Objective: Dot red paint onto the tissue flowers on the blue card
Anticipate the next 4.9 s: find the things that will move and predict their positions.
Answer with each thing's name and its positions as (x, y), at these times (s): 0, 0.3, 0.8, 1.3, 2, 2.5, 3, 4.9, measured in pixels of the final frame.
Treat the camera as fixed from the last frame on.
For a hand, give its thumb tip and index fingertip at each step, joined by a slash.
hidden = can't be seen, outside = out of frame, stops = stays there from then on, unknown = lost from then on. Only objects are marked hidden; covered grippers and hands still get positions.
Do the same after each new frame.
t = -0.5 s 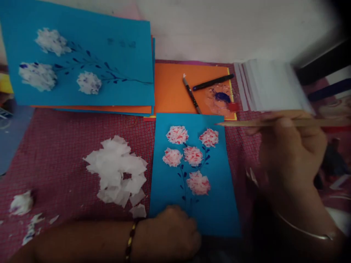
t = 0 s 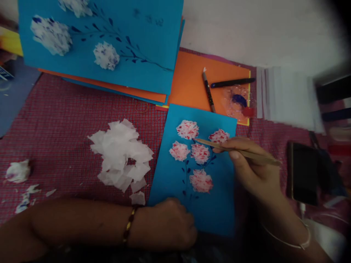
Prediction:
flat wooden paint stick: (237, 152) (232, 150) (238, 159) (214, 157) (227, 159) (236, 160) (240, 158) (311, 124)
right hand: (242, 153)/(236, 144) (236, 152)/(229, 144) (241, 159)/(234, 151) (224, 156)/(211, 147) unknown

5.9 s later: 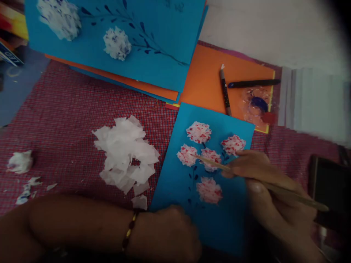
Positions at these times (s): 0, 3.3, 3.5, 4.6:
flat wooden paint stick: hidden outside (279, 211) (302, 218)
left hand: (200, 251)/(195, 247) (207, 261)/(198, 242) (207, 249)/(200, 236) (214, 238)/(213, 242)

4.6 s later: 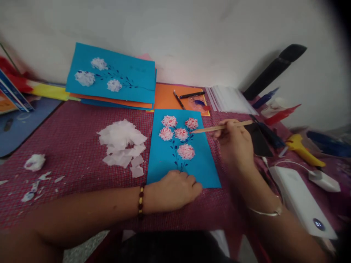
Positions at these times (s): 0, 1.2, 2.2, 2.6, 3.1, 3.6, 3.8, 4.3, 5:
flat wooden paint stick: (222, 127) (210, 135) (218, 129) (215, 129) (236, 123) (224, 94) (221, 93) (221, 94) (212, 129)
left hand: (204, 189)/(204, 190) (207, 191)/(205, 190) (207, 190)/(204, 189) (214, 199)/(205, 189) (213, 197)/(205, 188) (210, 192)/(207, 187) (209, 194)/(206, 187) (210, 193)/(207, 187) (210, 191)/(208, 185)
right hand: (243, 121)/(236, 124) (221, 131)/(214, 133) (230, 126)/(222, 129) (228, 126)/(220, 129) (251, 120)/(244, 120) (246, 88)/(239, 93) (239, 89)/(233, 94) (246, 85)/(240, 90) (233, 120)/(226, 125)

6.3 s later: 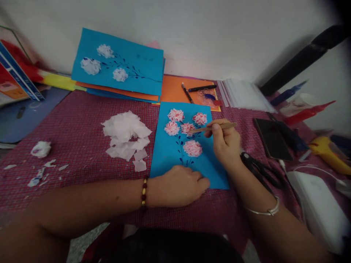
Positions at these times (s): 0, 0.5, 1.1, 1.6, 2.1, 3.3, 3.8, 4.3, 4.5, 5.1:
flat wooden paint stick: (213, 128) (211, 128) (216, 128) (216, 128) (231, 126) (236, 113) (237, 115) (237, 117) (244, 117) (225, 117)
left hand: (213, 187)/(212, 186) (214, 188)/(212, 185) (213, 187)/(212, 186) (212, 187)/(212, 186) (213, 187)/(212, 186) (214, 190)/(211, 184) (225, 188)/(217, 186) (251, 213)/(222, 234) (233, 208)/(202, 228) (181, 118)/(178, 116)
right hand: (228, 122)/(220, 128) (225, 123)/(218, 125) (230, 122)/(223, 125) (230, 122)/(223, 126) (249, 118)/(239, 123) (263, 112)/(253, 111) unknown

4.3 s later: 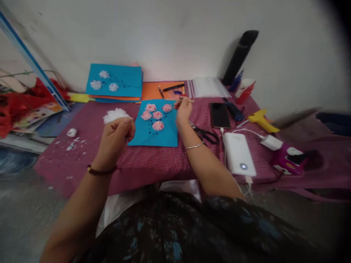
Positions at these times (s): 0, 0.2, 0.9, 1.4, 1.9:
flat wooden paint stick: (183, 102) (189, 101) (182, 104) (181, 106) (187, 121)
blue card with five red-dotted tissue flowers: (156, 121) (156, 121) (157, 120) (157, 121) (156, 138)
left hand: (146, 122)/(145, 138) (146, 126)/(141, 140) (152, 107)/(153, 107) (154, 127)/(155, 124) (145, 143)/(151, 139)
right hand: (199, 93)/(192, 97) (202, 95)/(196, 96) (200, 99)/(196, 101) (199, 105)/(197, 104) (206, 117)/(204, 119)

